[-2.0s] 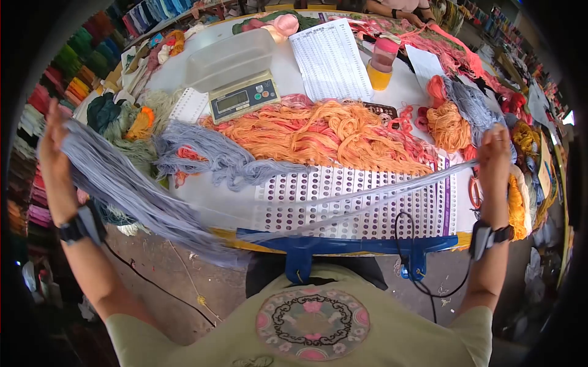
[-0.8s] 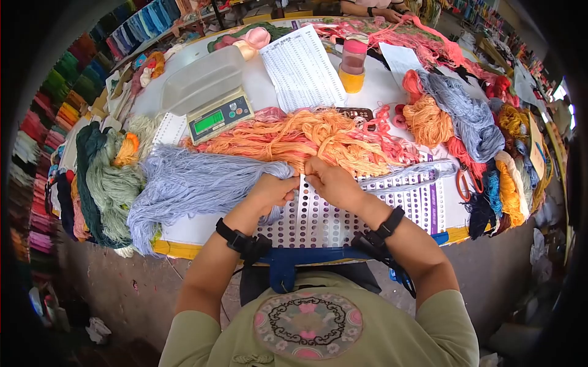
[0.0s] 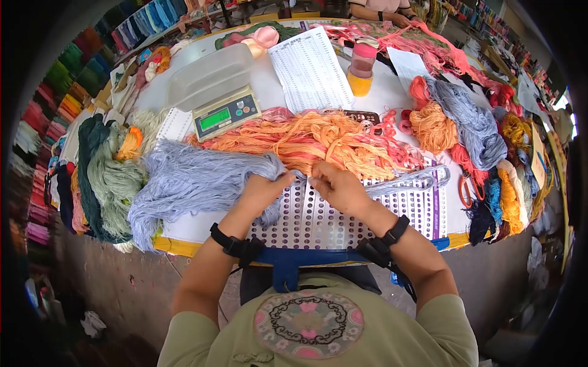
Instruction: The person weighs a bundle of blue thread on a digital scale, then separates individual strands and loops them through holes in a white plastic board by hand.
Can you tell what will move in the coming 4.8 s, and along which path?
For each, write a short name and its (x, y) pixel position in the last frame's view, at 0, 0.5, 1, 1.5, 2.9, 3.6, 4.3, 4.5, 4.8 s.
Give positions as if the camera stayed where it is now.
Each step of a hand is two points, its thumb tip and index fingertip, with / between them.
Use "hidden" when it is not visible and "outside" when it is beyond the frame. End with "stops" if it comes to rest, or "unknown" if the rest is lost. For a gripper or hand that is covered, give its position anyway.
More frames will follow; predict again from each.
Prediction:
large light blue thread bundle: (198, 182) (204, 187) (190, 180) (207, 181) (177, 197) (177, 190) (215, 186) stops
thin light blue thread strand: (402, 182) (391, 184) (260, 175) (294, 183) hidden hidden hidden hidden hidden
thin light blue thread strand: hidden hidden hidden hidden (278, 162) (396, 191) (418, 189) stops
left hand: (291, 174)/(289, 179) (311, 198)/(315, 194) (167, 151)/(160, 143) (293, 186)/(277, 181) (216, 167)/(261, 187) (114, 169)/(119, 160) (322, 185)/(319, 186) stops
right hand: (316, 183)/(320, 177) (305, 188)/(306, 176) (305, 185)/(316, 176) (316, 181)/(319, 175) (302, 164)/(291, 161) (517, 155)/(512, 153) (329, 181)/(330, 177) stops

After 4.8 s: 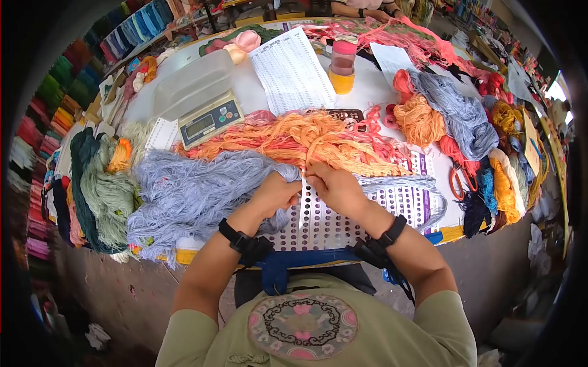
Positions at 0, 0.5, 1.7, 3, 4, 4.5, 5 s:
large light blue thread bundle: (200, 193) (190, 192) (177, 190) (162, 204) (188, 196) (199, 193) (205, 192)
thin light blue thread strand: (404, 184) (391, 188) (256, 175) hidden hidden hidden hidden
thin light blue thread strand: hidden hidden hidden hidden (370, 183) (412, 185) (410, 183)
left hand: (303, 185)/(302, 188) (283, 179)/(284, 179) (186, 147)/(187, 140) (213, 178)/(259, 172) (118, 175)/(124, 164) (305, 174)/(306, 179) (314, 180)/(313, 181)
right hand: (313, 179)/(314, 174) (311, 182)/(313, 178) (305, 178)/(314, 177) (266, 183)/(269, 170) (471, 137)/(467, 143) (328, 178)/(327, 176) (326, 181)/(326, 176)

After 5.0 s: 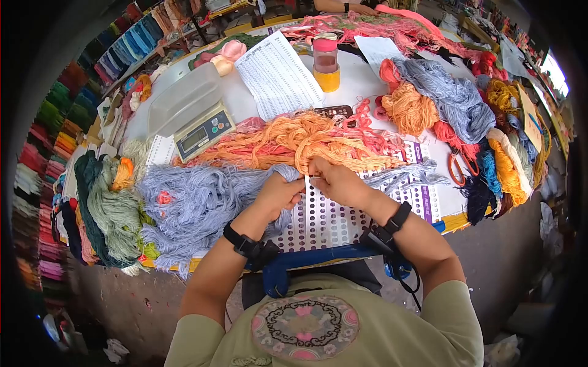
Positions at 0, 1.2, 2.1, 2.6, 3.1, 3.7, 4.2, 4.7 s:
large light blue thread bundle: (200, 202) (201, 201) (210, 190) (205, 199) (183, 199) (159, 218) (201, 200) (201, 202)
thin light blue thread strand: (402, 174) (402, 181) (262, 174) (301, 188) (279, 189) hidden hidden hidden
thin light blue thread strand: hidden hidden hidden hidden hidden (249, 171) (355, 181) (433, 190)
left hand: (304, 181)/(304, 182) (289, 184)/(292, 186) (169, 158)/(176, 152) (303, 188)/(291, 189) (227, 167)/(247, 175) (186, 179)/(229, 180) (132, 181)/(139, 173) (290, 169)/(294, 173)
right hand: (316, 180)/(316, 175) (314, 184)/(315, 177) (306, 181)/(314, 180) (309, 181)/(316, 176) (312, 180)/(314, 175) (266, 177)/(262, 181) (449, 128)/(444, 133) (349, 169)/(347, 166)

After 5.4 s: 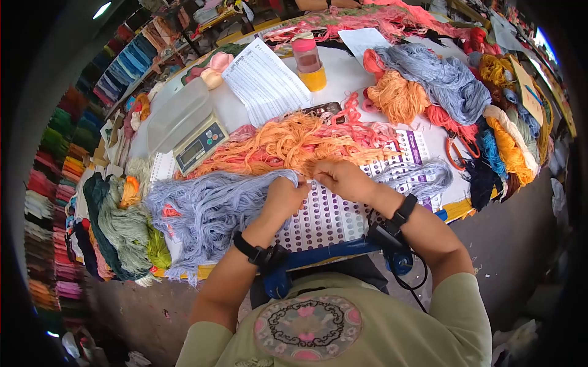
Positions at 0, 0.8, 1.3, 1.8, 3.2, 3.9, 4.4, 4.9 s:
large light blue thread bundle: (210, 211) (212, 204) (204, 205) (200, 207) (207, 200) (163, 213) (174, 213) (215, 208)
thin light blue thread strand: (413, 174) (415, 173) (407, 177) (402, 177) (303, 186) (276, 192) hidden hidden
thin light blue thread strand: hidden hidden hidden hidden hidden hidden (250, 169) (357, 169)
left hand: (310, 187)/(308, 190) (312, 181)/(309, 185) (282, 174)/(282, 179) (288, 177)/(291, 180) (300, 184)/(299, 179) (178, 173)/(215, 160) (194, 179)/(245, 148) (155, 185)/(163, 177)
right hand: (320, 178)/(320, 177) (317, 176)/(317, 171) (315, 182)/(320, 174) (316, 182)/(319, 174) (312, 181)/(315, 174) (300, 176)/(302, 172) (261, 180)/(261, 177) (443, 105)/(438, 109)

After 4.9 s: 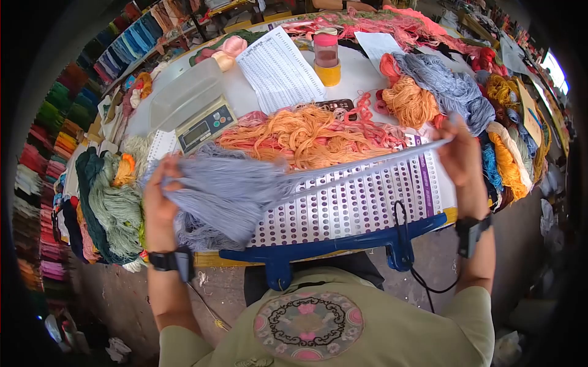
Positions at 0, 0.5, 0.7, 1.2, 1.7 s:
large light blue thread bundle: (221, 193) (209, 186) (217, 187) (226, 185) (223, 185)
thin light blue thread strand: (372, 165) (440, 177) (429, 174) stops
left hand: (158, 162)/(168, 155) (299, 152)/(304, 155) (332, 173)/(329, 178) stops
right hand: (458, 116)/(453, 118) (360, 161)/(357, 159) (342, 169)/(341, 167) (342, 171)/(341, 166) (342, 180)/(341, 166)

